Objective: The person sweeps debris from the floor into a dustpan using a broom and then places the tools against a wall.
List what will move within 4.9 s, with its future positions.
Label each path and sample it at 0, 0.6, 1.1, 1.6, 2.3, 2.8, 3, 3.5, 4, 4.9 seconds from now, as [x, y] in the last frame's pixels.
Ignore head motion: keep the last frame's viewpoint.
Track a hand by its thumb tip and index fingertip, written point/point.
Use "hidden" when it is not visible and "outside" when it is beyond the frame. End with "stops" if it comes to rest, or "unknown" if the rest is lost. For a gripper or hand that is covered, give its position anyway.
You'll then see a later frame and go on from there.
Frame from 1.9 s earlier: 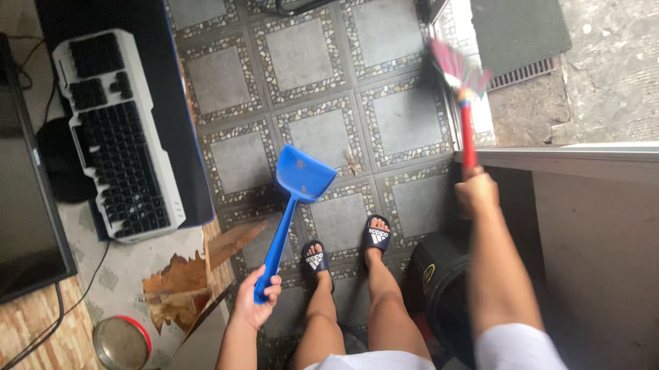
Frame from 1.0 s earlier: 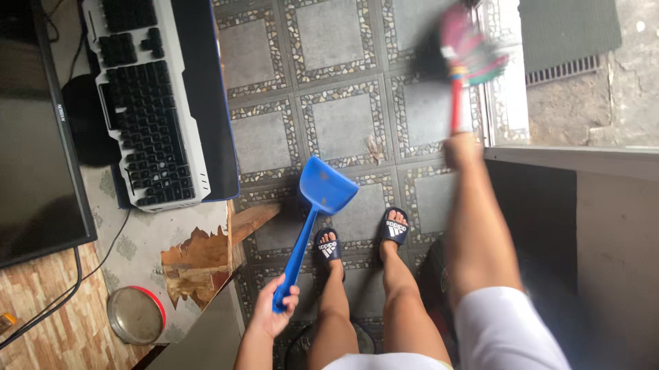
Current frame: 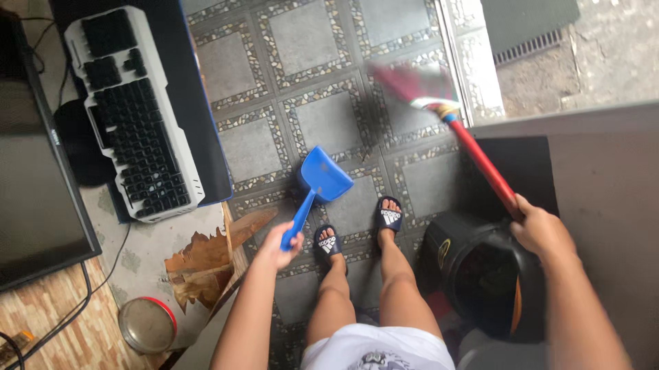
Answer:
blue long-handled dustpan: [318, 186] [319, 183] [321, 184] [309, 201] [305, 199] [306, 222] [307, 237] [311, 263] [323, 211] [329, 163]
red-handled broom with purple bristles: [449, 116] [362, 211] [369, 209] [438, 166] [391, 164] [359, 111] [313, 154] [363, 182] [419, 128] [400, 181]
left hand: [292, 221]/[296, 229] [305, 183]/[307, 190] [306, 186]/[308, 193] [275, 221]/[280, 230] [266, 226]/[273, 235] [269, 298]/[287, 301] [274, 322]/[293, 322] [277, 356]/[295, 354] [287, 280]/[298, 283] [300, 164]/[300, 172]
right hand: [507, 223]/[508, 200] [419, 331]/[421, 299] [364, 288]/[373, 273] [457, 280]/[462, 259] [469, 284]/[466, 253] [385, 175]/[387, 171] [365, 202]/[364, 194] [446, 196]/[428, 187] [556, 180]/[555, 168] [446, 322]/[451, 286]

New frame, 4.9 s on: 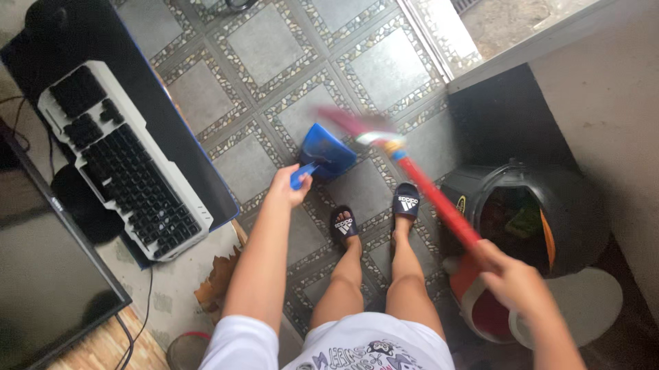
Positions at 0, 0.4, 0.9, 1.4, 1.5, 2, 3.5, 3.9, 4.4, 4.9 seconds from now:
blue long-handled dustpan: [323, 157] [308, 163] [308, 157] [313, 161] [314, 158] [301, 171] [331, 203] [393, 275] outside outside
red-handled broom with purple bristles: [395, 151] [382, 154] [406, 96] [371, 164] [411, 153] [350, 170] [422, 191] [461, 269] [447, 350] [449, 348]
left hand: [296, 166]/[298, 174] [276, 175]/[281, 186] [274, 168]/[279, 178] [278, 171]/[284, 182] [275, 177]/[281, 188] [266, 189]/[272, 198] [292, 243]/[304, 253] [324, 351]/[338, 362] outside outside
right hand: [482, 275]/[476, 238] [398, 233]/[401, 227] [445, 204]/[444, 187] [448, 272]/[442, 241] [478, 282]/[479, 250] [378, 240]/[381, 236] [424, 290]/[423, 288] [476, 331]/[477, 338] outside outside

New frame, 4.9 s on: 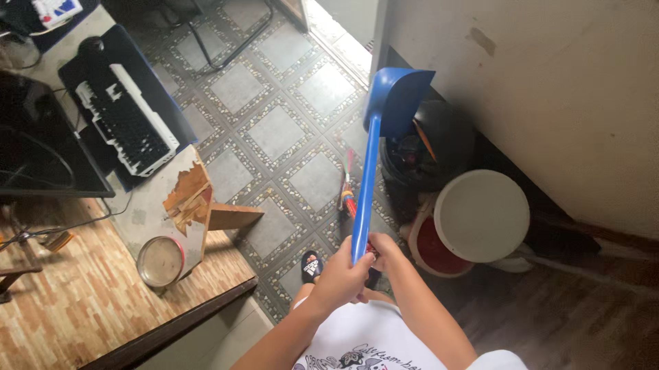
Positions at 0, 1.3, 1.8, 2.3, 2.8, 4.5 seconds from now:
blue long-handled dustpan: [387, 118] [408, 112] [349, 114] [315, 116] [354, 97] [427, 292]
red-handled broom with purple bristles: [348, 195] [351, 192] [351, 180] [340, 133] [355, 100] [432, 364]
left hand: [370, 256]/[368, 247] [392, 271]/[374, 246] [313, 211]/[315, 215] [287, 133]/[284, 139] [340, 93]/[338, 91] [431, 298]/[430, 297]
right hand: [364, 236]/[362, 239] [360, 236]/[361, 240] [368, 217]/[370, 220] [350, 154]/[352, 159] [366, 119]/[365, 124] outside

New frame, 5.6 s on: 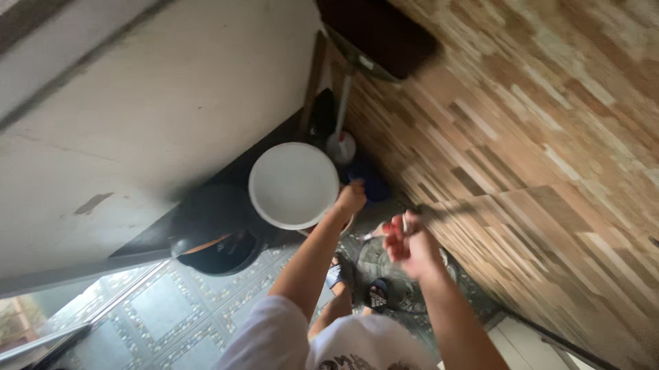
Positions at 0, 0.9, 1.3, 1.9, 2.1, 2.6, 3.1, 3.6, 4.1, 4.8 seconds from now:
red-handled broom with purple bristles: [383, 230] [352, 194] [383, 182] [339, 214] [336, 209] [350, 163] [317, 114] [329, 104] stops
left hand: [366, 190]/[362, 182] [339, 136]/[332, 138] [334, 126]/[339, 125] [183, 189]/[206, 177] [186, 200]/[205, 186] [270, 182]/[297, 177] [270, 178]/[294, 173] [276, 153]/[296, 146] [278, 141]/[296, 134] [180, 303]/[185, 285]
right hand: [409, 213]/[396, 222] [331, 128]/[344, 112] [384, 186]/[399, 176] [344, 218]/[335, 216] [340, 222]/[334, 208] [353, 171]/[364, 155] [304, 114]/[313, 111] [335, 95]/[331, 101] [313, 114]/[313, 124] [200, 284]/[195, 271]

